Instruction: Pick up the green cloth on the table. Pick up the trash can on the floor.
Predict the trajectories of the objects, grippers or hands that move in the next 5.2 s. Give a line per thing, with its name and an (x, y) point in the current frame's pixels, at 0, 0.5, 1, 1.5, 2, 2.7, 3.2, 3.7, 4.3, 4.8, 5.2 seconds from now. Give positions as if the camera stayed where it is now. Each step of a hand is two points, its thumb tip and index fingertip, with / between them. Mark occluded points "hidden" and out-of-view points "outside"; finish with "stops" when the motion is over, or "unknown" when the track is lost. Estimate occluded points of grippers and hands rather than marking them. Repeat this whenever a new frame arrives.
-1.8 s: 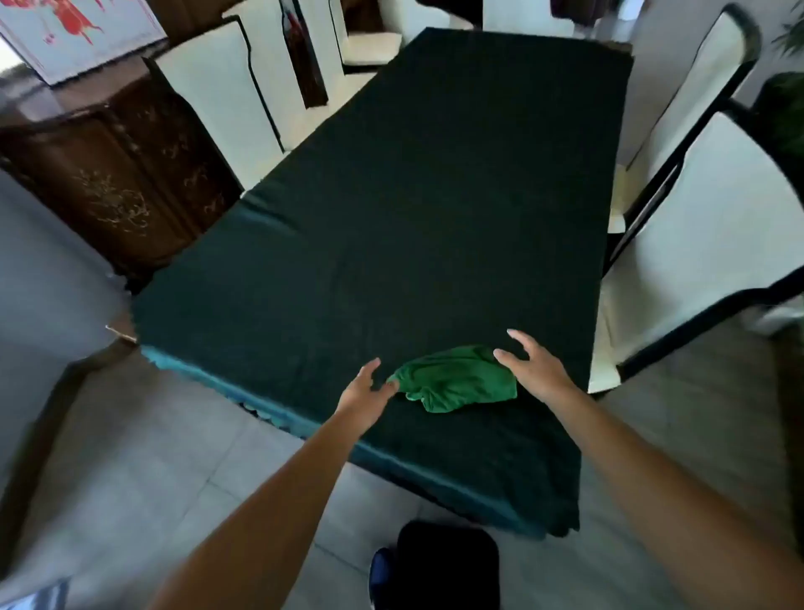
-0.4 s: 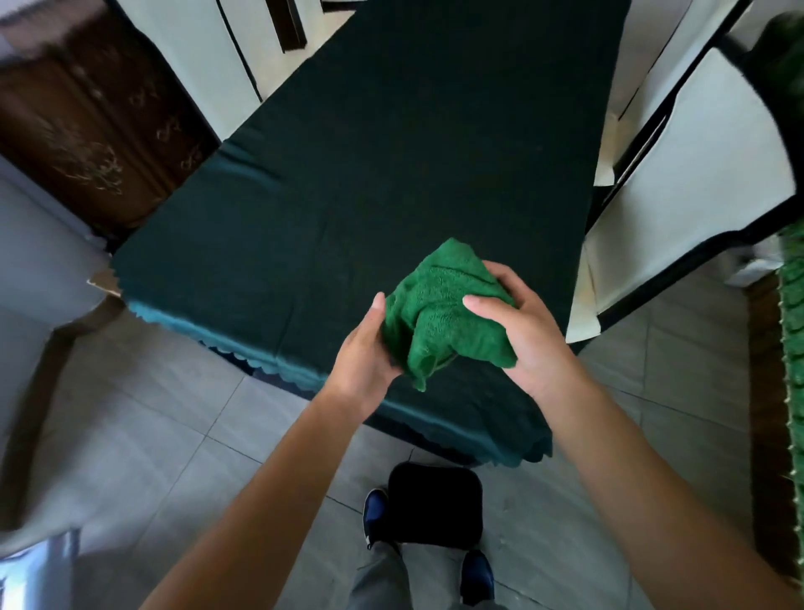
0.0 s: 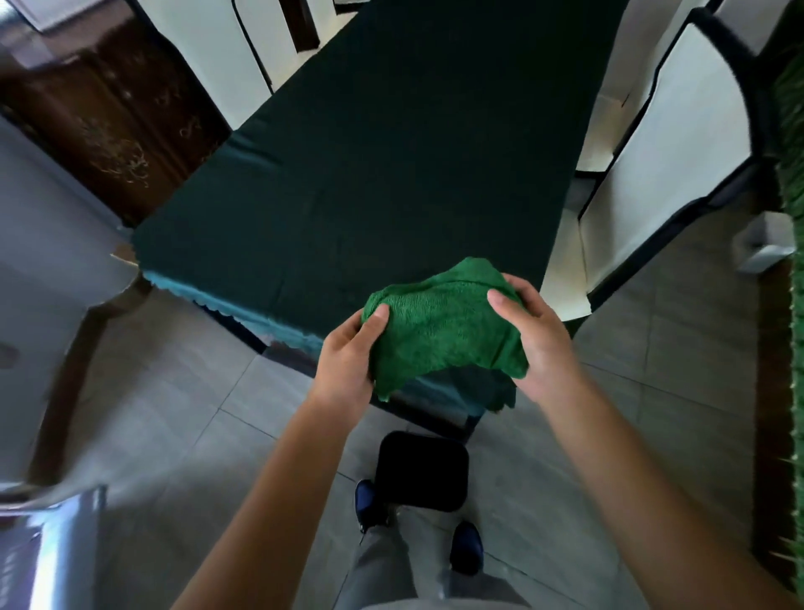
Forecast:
green cloth: (442, 325) (398, 410) (338, 522) outside outside outside (466, 524) (472, 499) (448, 501) (437, 467) (438, 479)
black trash can: (422, 470) (422, 470) (422, 470) (422, 470) (422, 470) (422, 470) (422, 470) (419, 476) (403, 492) (410, 496) (404, 512)
left hand: (384, 313)/(399, 311) (347, 409)/(334, 376) (311, 533)/(302, 457) outside/(364, 549) outside/(421, 595) outside/(333, 572) (404, 529)/(409, 510) (426, 511)/(426, 495) (398, 491)/(397, 494) (391, 492)/(393, 485) (379, 497)/(379, 490)
right hand: (489, 298)/(489, 283) (415, 370)/(411, 348) (338, 484)/(354, 449) (421, 560)/(433, 532) outside/(457, 608) (464, 584)/(483, 548) (463, 511)/(474, 482) (469, 487)/(481, 461) (447, 489)/(456, 467) (432, 457)/(442, 433) (435, 472)/(446, 452)

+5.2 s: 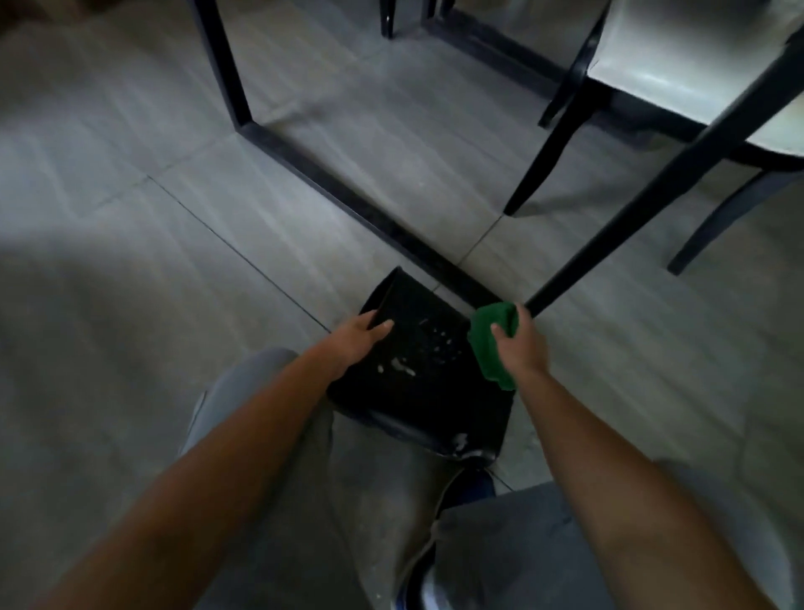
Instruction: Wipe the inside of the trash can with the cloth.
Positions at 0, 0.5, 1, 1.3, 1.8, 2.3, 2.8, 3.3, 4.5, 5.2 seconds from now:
green cloth: (491, 342) (402, 331) (433, 334) (485, 361) (476, 348) (488, 353) (461, 329) (437, 344) (441, 335) (424, 313)
black trash can: (422, 372) (433, 362) (407, 352) (409, 342) (417, 343) (416, 344) (409, 343) (411, 350) (411, 358) (404, 352)
left hand: (394, 322)/(390, 322) (383, 294)/(394, 315) (377, 301)/(385, 311) (374, 301)/(379, 310) (386, 307)/(380, 309) (385, 308)/(384, 311) (381, 297)/(384, 306) (391, 302)/(389, 311) (385, 303)/(397, 320) (387, 304)/(397, 325)
right hand: (495, 325)/(520, 302) (395, 348)/(405, 307) (422, 345)/(447, 312) (478, 359)/(508, 341) (469, 345)/(504, 333) (478, 355)/(511, 338) (443, 341)/(469, 318) (424, 337)/(453, 316) (430, 334)/(457, 313) (418, 319)/(438, 291)

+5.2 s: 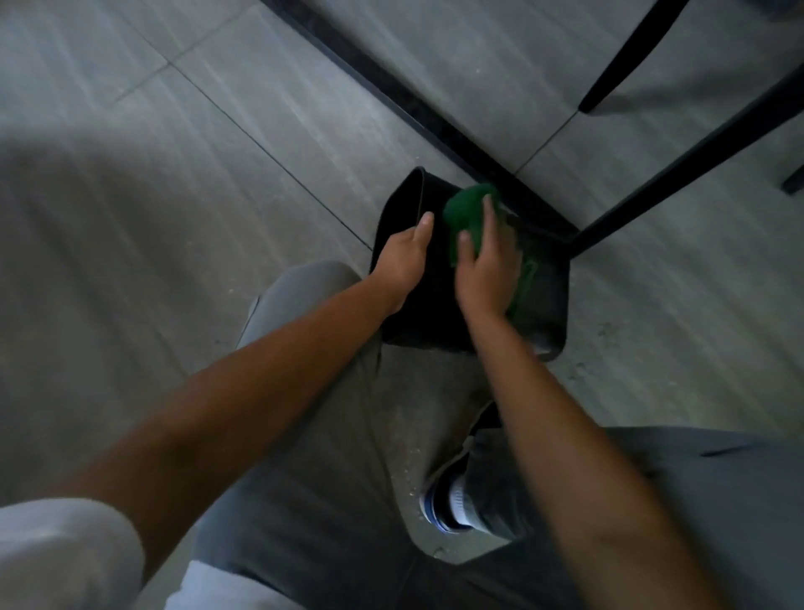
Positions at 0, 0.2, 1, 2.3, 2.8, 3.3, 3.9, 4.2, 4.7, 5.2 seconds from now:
green cloth: (475, 229) (527, 267) (498, 235) (548, 222) (517, 258) (545, 271) (483, 249) (498, 231) (553, 286) (562, 303)
black trash can: (455, 272) (452, 271) (452, 275) (468, 274) (461, 273) (469, 271) (463, 273) (471, 284) (477, 273) (465, 274)
left hand: (434, 216)/(444, 241) (425, 219)/(438, 242) (431, 220)/(441, 252) (436, 211)/(447, 236) (435, 214)/(447, 238) (437, 212)/(451, 235) (437, 200)/(454, 239) (454, 221)/(461, 248) (449, 219)/(451, 254) (433, 209)/(437, 253)
right hand: (468, 236)/(495, 203) (516, 262)/(549, 247) (478, 233)/(504, 208) (576, 220)/(598, 206) (513, 253)/(557, 229) (551, 249)/(580, 245) (477, 238)/(473, 240) (465, 203)/(486, 181) (533, 254)/(553, 253) (564, 294)/(587, 300)

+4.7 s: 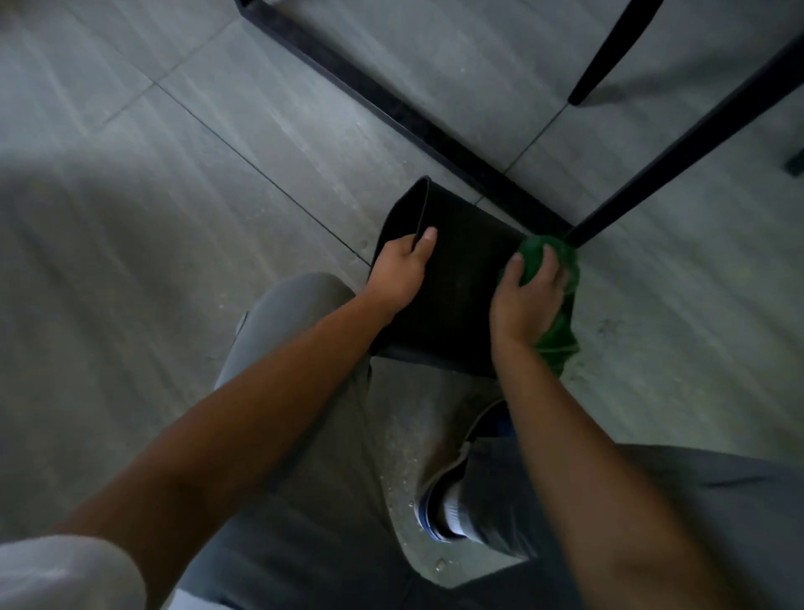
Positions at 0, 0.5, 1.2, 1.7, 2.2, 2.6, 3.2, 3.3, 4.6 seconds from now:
green cloth: (548, 287) (560, 303) (497, 282) (488, 262) (460, 239) (507, 318) (516, 302) (533, 284) (566, 281)
black trash can: (465, 279) (452, 281) (438, 255) (429, 250) (441, 250) (440, 247) (438, 245) (439, 246) (444, 267)
left hand: (431, 225)/(438, 260) (413, 216)/(423, 260) (424, 215)/(428, 233) (426, 217)/(436, 230) (429, 226)/(448, 240) (418, 222)/(409, 264) (423, 224)/(429, 233) (439, 255)/(441, 224) (391, 209)/(403, 221)
right hand: (524, 256)/(546, 252) (561, 295)/(586, 299) (487, 261)/(518, 254) (494, 211)/(521, 206) (440, 245)/(460, 217) (516, 269)/(530, 266) (510, 248)/(508, 269) (541, 228)/(532, 247) (574, 260)/(604, 251)

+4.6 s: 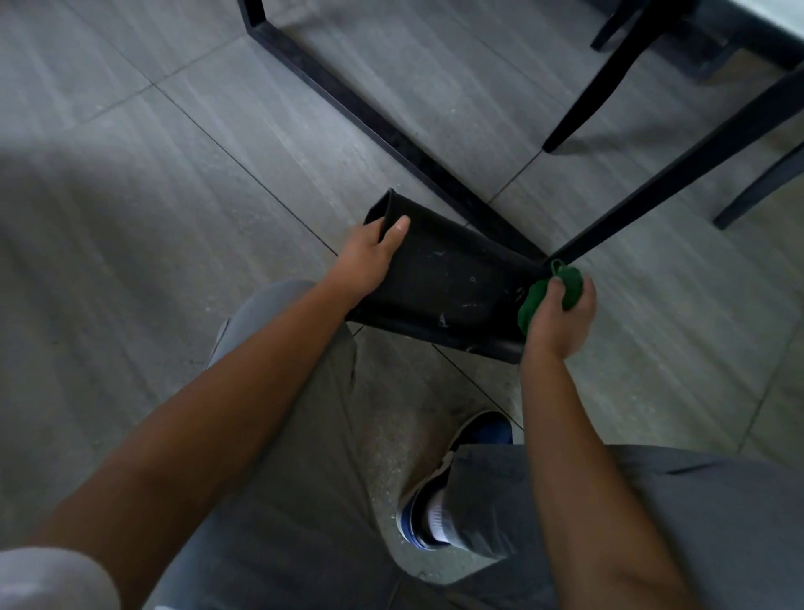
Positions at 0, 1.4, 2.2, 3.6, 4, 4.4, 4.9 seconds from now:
green cloth: (548, 298) (480, 270) (545, 241) (491, 266) (444, 244) (457, 252) (429, 238)
black trash can: (447, 277) (443, 278) (461, 295) (449, 290) (483, 299) (456, 282) (455, 274)
left hand: (404, 221)/(412, 233) (400, 218)/(415, 253) (406, 224)/(418, 249) (408, 216)/(420, 253) (416, 221)/(437, 251) (410, 209)/(427, 237) (399, 215)/(415, 238)
right hand: (556, 279)/(580, 274) (462, 279)/(486, 257) (562, 213)/(593, 190) (499, 258)/(505, 235) (408, 283)/(431, 248) (428, 286)/(447, 260) (433, 275)/(451, 253)

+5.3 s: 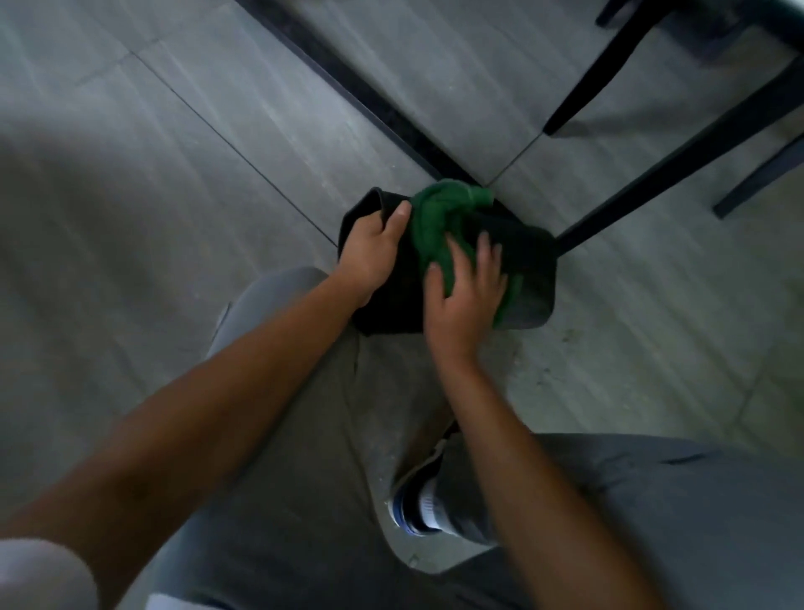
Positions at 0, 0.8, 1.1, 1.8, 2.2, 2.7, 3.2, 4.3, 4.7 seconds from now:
green cloth: (447, 233) (471, 216) (527, 262) (507, 264) (531, 274) (502, 262) (525, 279) (461, 265) (530, 281)
black trash can: (445, 267) (451, 276) (451, 284) (440, 276) (439, 273) (434, 273) (443, 273) (432, 261) (439, 260)
left hand: (404, 204)/(421, 227) (429, 224)/(433, 251) (440, 250)/(439, 269) (397, 204)/(411, 238) (397, 201)/(407, 234) (401, 202)/(418, 231) (399, 198)/(418, 228) (397, 194)/(413, 225) (391, 192)/(409, 216)
right hand: (436, 264)/(451, 241) (446, 218)/(456, 217) (546, 262)/(546, 269) (467, 266)/(475, 257) (496, 271)/(503, 259) (464, 258)/(472, 245) (529, 258)/(531, 253) (450, 261)/(474, 232) (531, 262)/(561, 253)

